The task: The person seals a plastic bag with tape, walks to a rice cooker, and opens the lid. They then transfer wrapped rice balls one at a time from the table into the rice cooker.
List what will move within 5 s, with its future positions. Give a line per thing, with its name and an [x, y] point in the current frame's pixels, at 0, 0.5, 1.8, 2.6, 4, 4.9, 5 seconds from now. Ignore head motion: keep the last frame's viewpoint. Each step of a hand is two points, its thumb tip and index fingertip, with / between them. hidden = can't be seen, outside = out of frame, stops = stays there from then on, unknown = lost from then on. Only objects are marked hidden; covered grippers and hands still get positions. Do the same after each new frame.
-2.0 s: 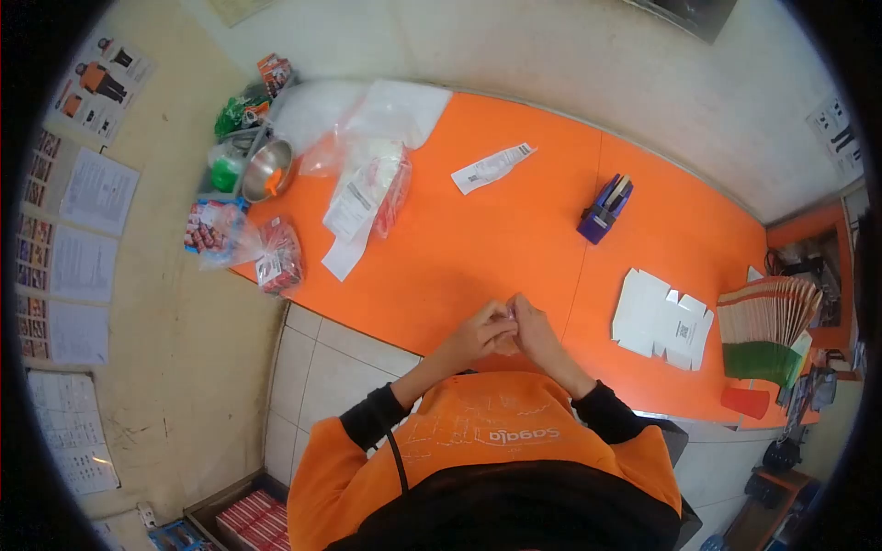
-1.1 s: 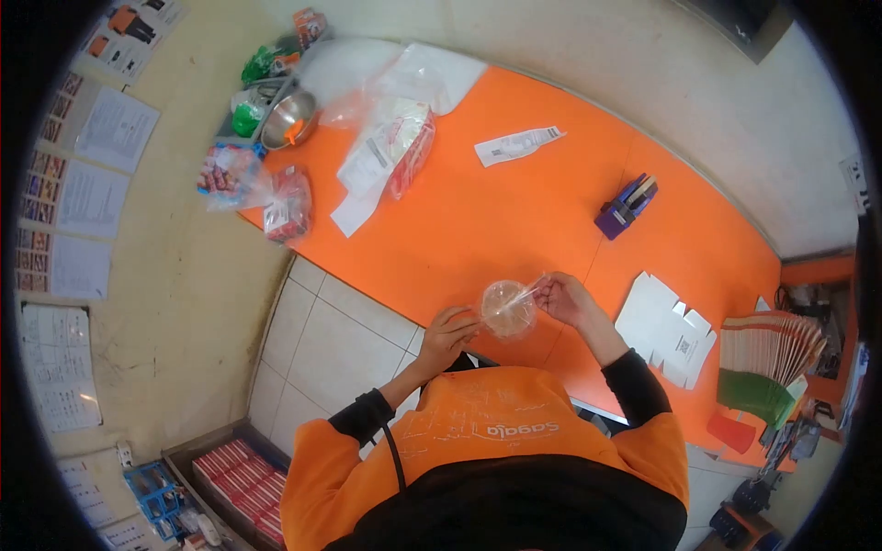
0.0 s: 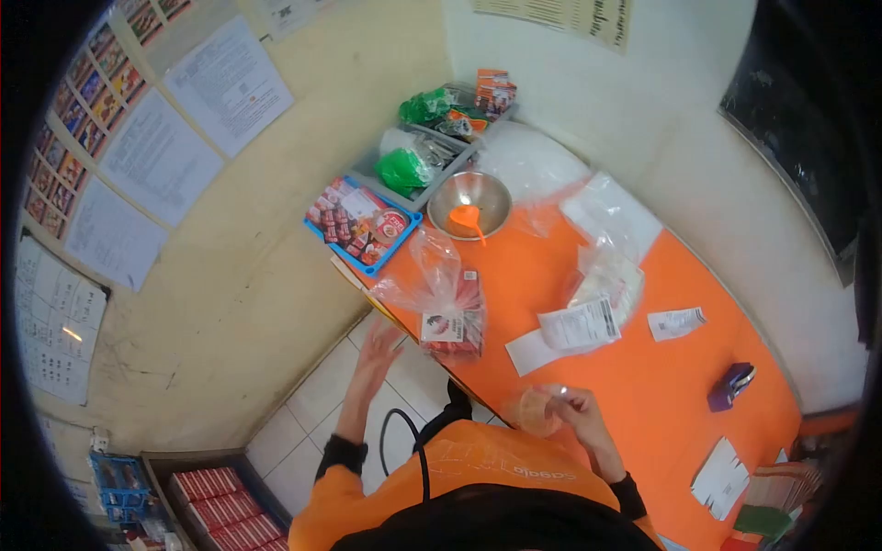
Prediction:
drink cup in clear plastic bag: [537, 410] [457, 256] [427, 254] [413, 262] [462, 272] stops
clear bag with red food box: [451, 314] [451, 314] [451, 314] [451, 314] [451, 314] [437, 341] [435, 340]
left hand: [393, 349]/[389, 322] [475, 253]/[479, 245] [433, 298]/[434, 289] [414, 297]/[415, 292] [462, 267]/[467, 267] [460, 283]/[467, 265] [459, 280]/[467, 264]
right hand: [552, 403]/[541, 391] [458, 279]/[478, 239] [414, 198]/[417, 197] [419, 179]/[419, 180] [467, 317]/[466, 316] [452, 311]/[453, 298] [451, 316]/[451, 302]

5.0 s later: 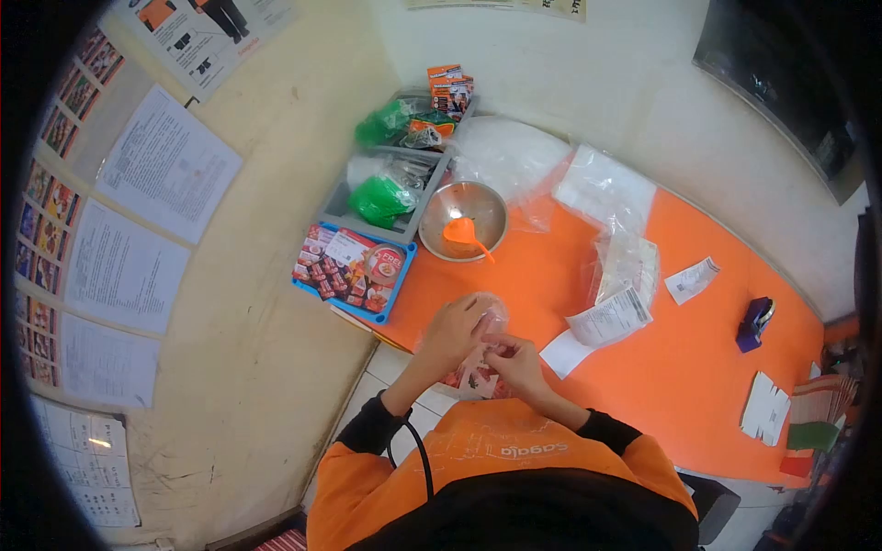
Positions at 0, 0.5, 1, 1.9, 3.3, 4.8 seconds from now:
white printed receipt: [692, 281] [692, 281] [692, 281] [692, 281] [701, 275] [695, 312]
left hand: [487, 320]/[491, 300] [489, 322]/[489, 307] [477, 325]/[477, 317] [476, 316]/[479, 302] [491, 303]/[483, 275] [746, 338]/[741, 337]
right hand: [486, 354]/[481, 338] [488, 331]/[480, 325] [480, 331]/[476, 325] [494, 312]/[491, 301] [715, 273]/[712, 271] [734, 381]/[732, 385]

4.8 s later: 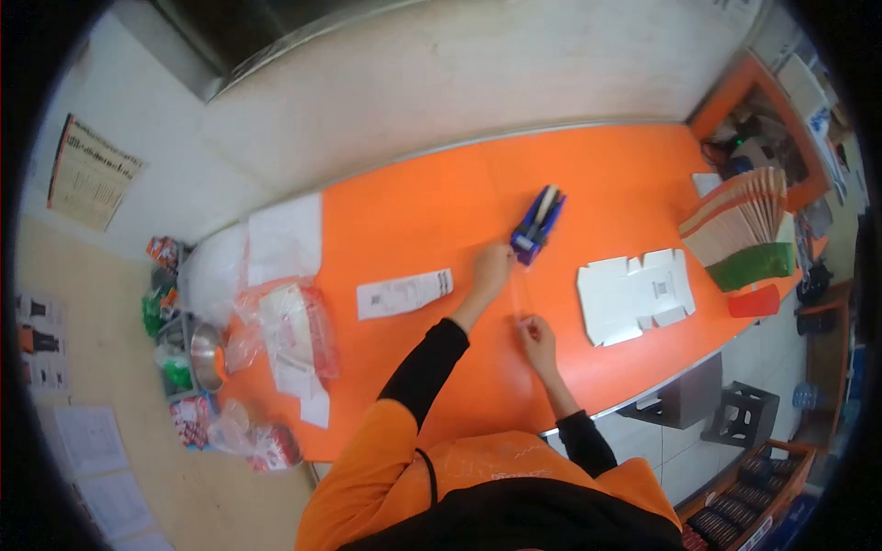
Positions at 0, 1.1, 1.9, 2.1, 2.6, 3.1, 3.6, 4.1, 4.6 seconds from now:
drink cup in clear plastic bag: [232, 417] [232, 417] [232, 417] [232, 417] [234, 418] [233, 451] [360, 321] [360, 176] [357, 176]
clear bag with red food box: [273, 446] [273, 446] [266, 449] [277, 443] [267, 448] [274, 484] [390, 373] [378, 244] [369, 241]
white printed receipt: [404, 293] [440, 373] [303, 464] [291, 455] [281, 459] [289, 487] [432, 375] [420, 230] [418, 232]
thin drinking straw: hidden hidden hidden hidden hidden [192, 449] [316, 312] hidden hidden
strip of clear tape: [521, 293] [447, 374] hidden hidden hidden hidden hidden hidden hidden
left hand: [513, 258]/[508, 260] [395, 356]/[392, 357] [270, 480]/[271, 479] [255, 458]/[244, 462] [233, 446]/[227, 429] [228, 497]/[222, 479] [355, 350]/[365, 344] [344, 215]/[343, 198] [276, 351]/[287, 340]
right hand: [521, 323]/[523, 328] [466, 375]/[480, 378] [309, 459]/[312, 451] [278, 447]/[281, 441] [302, 449]/[310, 444] [381, 461]/[384, 459] [515, 492]/[514, 488] [506, 487]/[505, 482] [496, 495]/[496, 491]

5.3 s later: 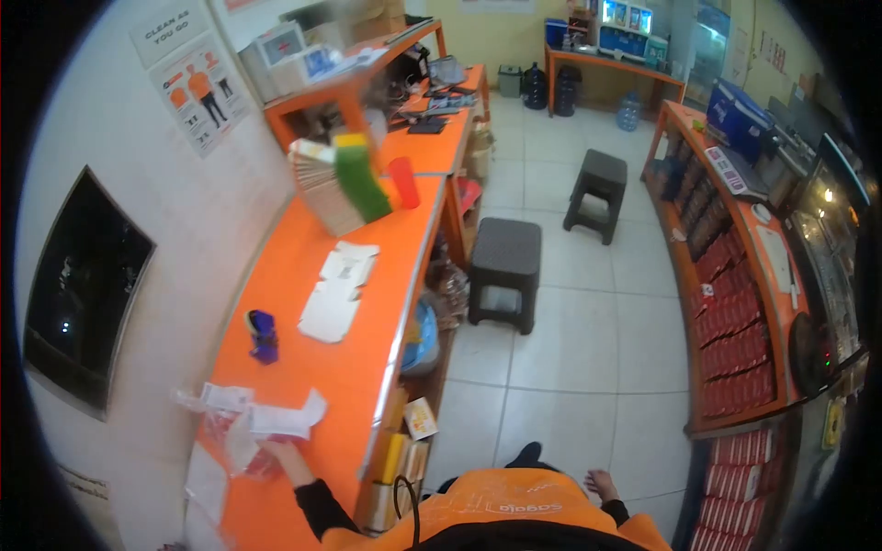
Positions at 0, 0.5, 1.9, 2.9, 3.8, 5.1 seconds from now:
steel rice cooker lid: hidden [794, 158] [794, 158] [794, 158] [794, 158] [769, 152]
left hand: [259, 435]/[256, 442] [382, 313]/[365, 339] [617, 136]/[613, 138] [630, 90]/[628, 90] [701, 116]/[701, 118] [790, 127]/[789, 130]
right hand: [589, 471]/[588, 473] [653, 287]/[648, 289] [670, 105]/[668, 105] [659, 118]/[657, 121] [757, 102]/[758, 103] [765, 113]/[766, 111]

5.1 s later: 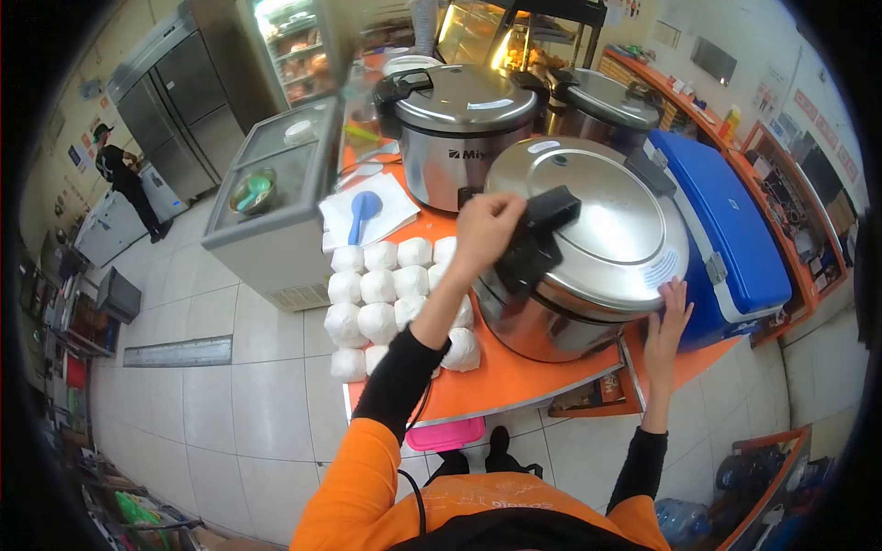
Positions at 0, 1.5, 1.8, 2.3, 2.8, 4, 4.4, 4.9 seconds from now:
steel rice cooker lid: [590, 218] [676, 111] stops
white wrapped rice ball: hidden [586, 272] [586, 272] [571, 269] [599, 234] [607, 201] stops
white wrapped rice ball: hidden [554, 260] [554, 260] [554, 260] [554, 260] [558, 264] [537, 236] [575, 223]
left hand: [519, 199]/[518, 208] [497, 300]/[478, 270] [497, 300]/[476, 273] [495, 309]/[476, 287] stops
right hand: [651, 312]/[664, 286] [754, 119]/[753, 119] [636, 166]/[630, 151] [576, 296]/[576, 267] [609, 251]/[596, 235] [570, 275]/[558, 252] [551, 244]/[532, 223] [577, 226]/[567, 211]

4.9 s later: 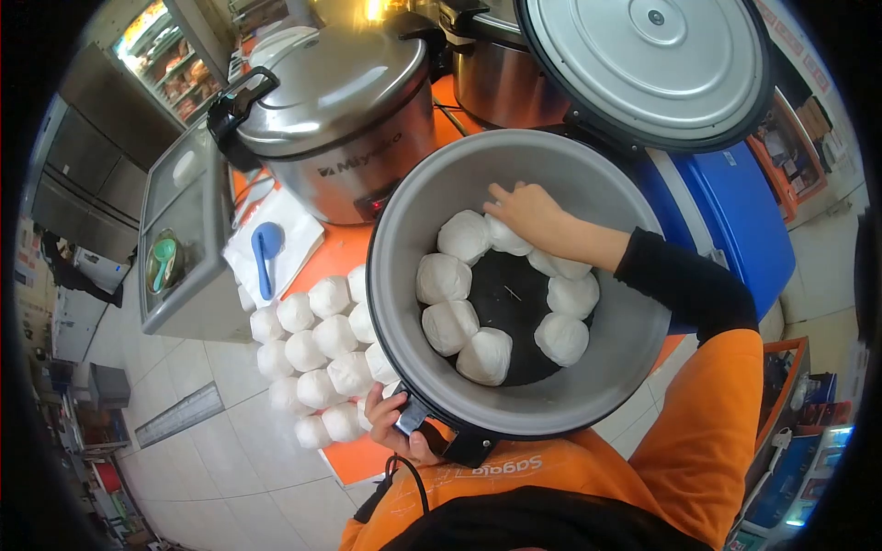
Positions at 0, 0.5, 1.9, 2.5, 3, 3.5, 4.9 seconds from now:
white wrapped rice ball: [562, 339] [562, 339] [573, 329] [571, 307] [567, 298] [570, 291] [570, 291]
white wrapped rice ball: [484, 355] [484, 355] [484, 355] [484, 355] [484, 355] [488, 359] [590, 267]
right hand: [518, 226]/[499, 208] [554, 239]/[531, 213] [581, 329]/[552, 307] [572, 303]/[558, 303] [580, 308]/[556, 302] [487, 375]/[494, 339] [446, 329]/[476, 326]

